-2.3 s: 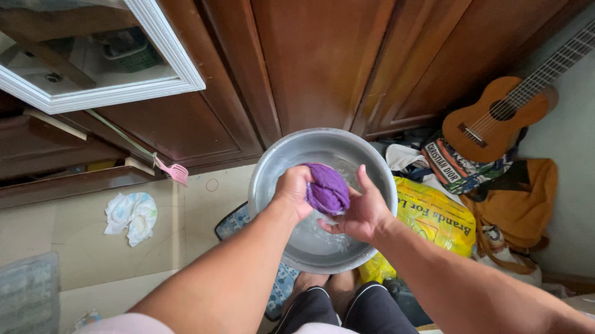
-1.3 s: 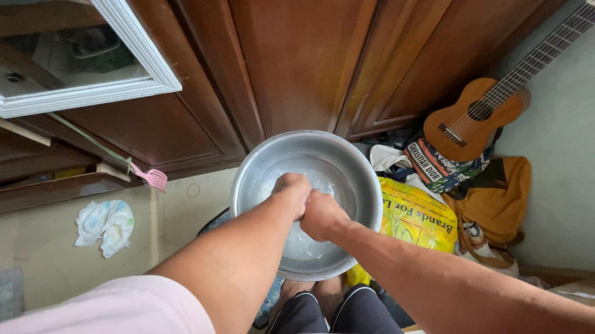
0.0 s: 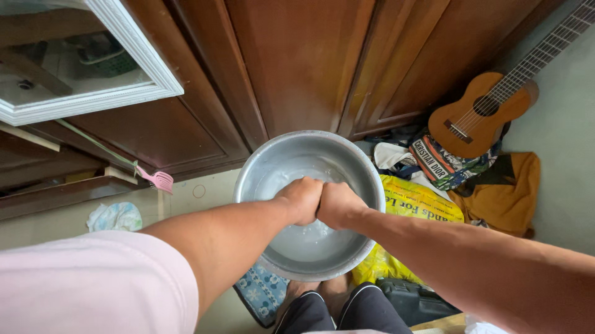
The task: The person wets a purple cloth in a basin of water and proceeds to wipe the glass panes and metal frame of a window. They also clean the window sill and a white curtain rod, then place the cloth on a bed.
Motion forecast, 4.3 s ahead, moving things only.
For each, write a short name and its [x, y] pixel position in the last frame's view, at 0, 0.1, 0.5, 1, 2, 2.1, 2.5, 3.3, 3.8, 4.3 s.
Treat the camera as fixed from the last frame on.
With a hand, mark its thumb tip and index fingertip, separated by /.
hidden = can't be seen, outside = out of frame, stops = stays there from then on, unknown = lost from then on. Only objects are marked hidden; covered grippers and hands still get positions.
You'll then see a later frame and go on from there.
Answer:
purple cloth: hidden hidden [316, 195] [345, 187] [588, 189] outside outside outside outside outside
left hand: [312, 208]/[316, 196] [311, 210]/[314, 202] [302, 221]/[306, 192] [345, 198]/[341, 180] [545, 144]/[551, 119] [579, 138]/outside outside outside outside outside
right hand: [323, 208]/[324, 204] [328, 204]/[329, 193] [317, 216]/[317, 182] [366, 181]/[367, 182] outside outside outside outside outside outside

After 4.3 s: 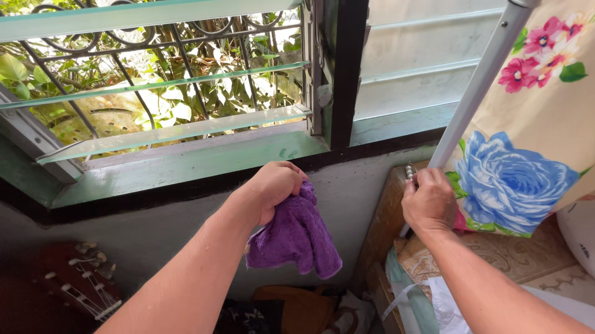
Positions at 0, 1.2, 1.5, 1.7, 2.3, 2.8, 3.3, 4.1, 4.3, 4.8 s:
purple cloth: [293, 234] [268, 131] [271, 123] [263, 142] [144, 151] [292, 124] [157, 148] [290, 124] [234, 126] [195, 150]
pearl hair clip: [410, 174] [422, 156] [426, 151] stops
left hand: [296, 191]/[310, 181] [166, 90]/[175, 76] [188, 92]/[175, 92] [227, 101]/[219, 94] [105, 212]/[102, 206] [178, 160]/[174, 157] [111, 209]/[105, 203] [205, 216]/[200, 216] [165, 244]/[161, 244] [173, 241]/[171, 242]
right hand: [408, 182]/[414, 180] [315, 60]/[330, 57] [321, 63]/[334, 61] [246, 107]/[270, 81] [87, 117]/[95, 126] [238, 92]/[261, 111] [72, 139]/[67, 132] [231, 131]/[247, 115] [144, 138]/[172, 110] [163, 161]/[159, 135]

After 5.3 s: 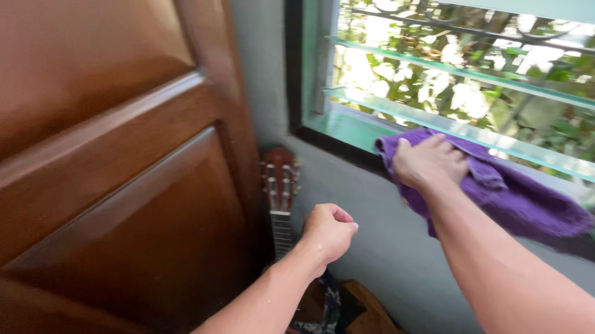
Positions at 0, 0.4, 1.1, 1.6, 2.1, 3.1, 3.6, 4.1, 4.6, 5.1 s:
purple cloth: [474, 184] [350, 146] [520, 203] [425, 157] [488, 198] [490, 210] [569, 219] outside [572, 166] outside
left hand: [355, 227]/[351, 225] [326, 219]/[324, 219] [379, 224]/[377, 223] [384, 221]/[381, 220] [398, 232]/[395, 232] [558, 183]/[540, 183] [582, 167]/[578, 129] outside [485, 9]/[519, 17] [565, 192]/[582, 181]
right hand: [403, 139]/[446, 133] [308, 139]/[303, 128] [487, 170]/[510, 159] [378, 124]/[399, 119] [450, 209]/[469, 165] [563, 221]/[558, 202] outside outside outside [589, 93]/outside

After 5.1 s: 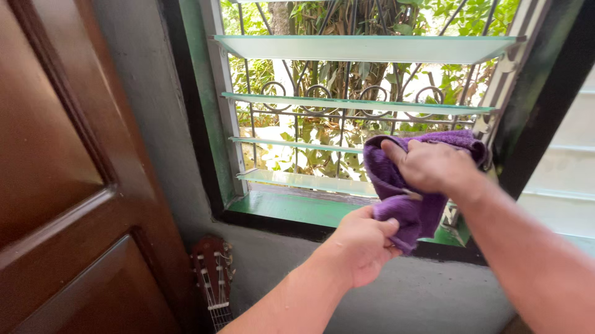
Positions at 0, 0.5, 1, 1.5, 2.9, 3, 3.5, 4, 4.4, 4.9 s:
purple cloth: [418, 186] [329, 173] [411, 192] [308, 177] [464, 198] [443, 204] [313, 187] [326, 148] [461, 120] [447, 149]
left hand: [394, 220]/[402, 210] [308, 211]/[309, 211] [303, 215]/[305, 216] [285, 220]/[289, 222] [378, 206]/[376, 211] [372, 203]/[370, 208] [301, 205]/[300, 210] [353, 173]/[299, 142] [453, 123]/[446, 122] [440, 166]/[432, 168]
right hand: [386, 152]/[404, 148] [287, 134]/[290, 135] [390, 153]/[388, 169] [257, 157]/[286, 145] [411, 155]/[436, 169] [403, 173]/[440, 172] [271, 170]/[292, 154] [346, 118]/[335, 110] [493, 36]/[492, 9] [463, 105]/[450, 80]

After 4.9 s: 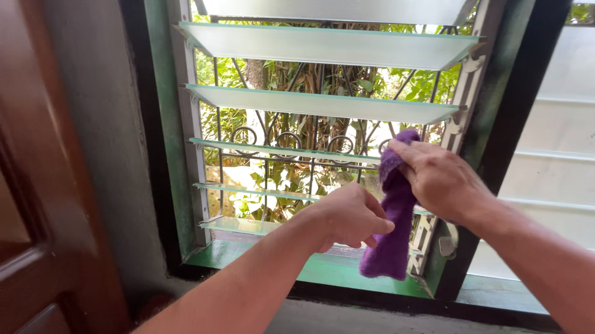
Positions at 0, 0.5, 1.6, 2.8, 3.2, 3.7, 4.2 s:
purple cloth: [394, 206] [367, 196] [375, 188] [409, 187] [387, 192] [318, 195] [238, 204]
left hand: [388, 227]/[382, 226] [316, 221]/[314, 225] [297, 251]/[296, 255] [351, 268]/[351, 268] [344, 271]/[346, 271] [280, 271]/[282, 269] [267, 239]/[238, 222]
right hand: [404, 164]/[391, 141] [332, 145]/[334, 158] [317, 134]/[344, 167] [357, 142]/[374, 160] [359, 146]/[368, 165] [271, 136]/[286, 151] [219, 162]/[218, 156]

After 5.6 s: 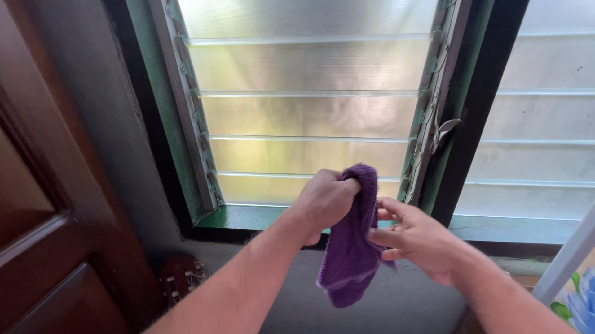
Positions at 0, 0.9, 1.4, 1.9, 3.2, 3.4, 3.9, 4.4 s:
purple cloth: [351, 237] [314, 132] [309, 124] [295, 115] [227, 171] [232, 211] [358, 232] [200, 222]
left hand: [360, 182]/[358, 200] [256, 185]/[249, 176] [261, 207]/[261, 208] [271, 220]/[271, 218] [233, 258]/[235, 260] [233, 251]/[235, 255] [254, 257]/[257, 260] [191, 283]/[193, 286]
right hand: [368, 231]/[365, 209] [272, 144]/[272, 105] [296, 150]/[275, 124] [254, 129]/[242, 92] [199, 200]/[189, 176] [222, 238]/[201, 224] [323, 230]/[334, 214] [160, 238]/[166, 229]

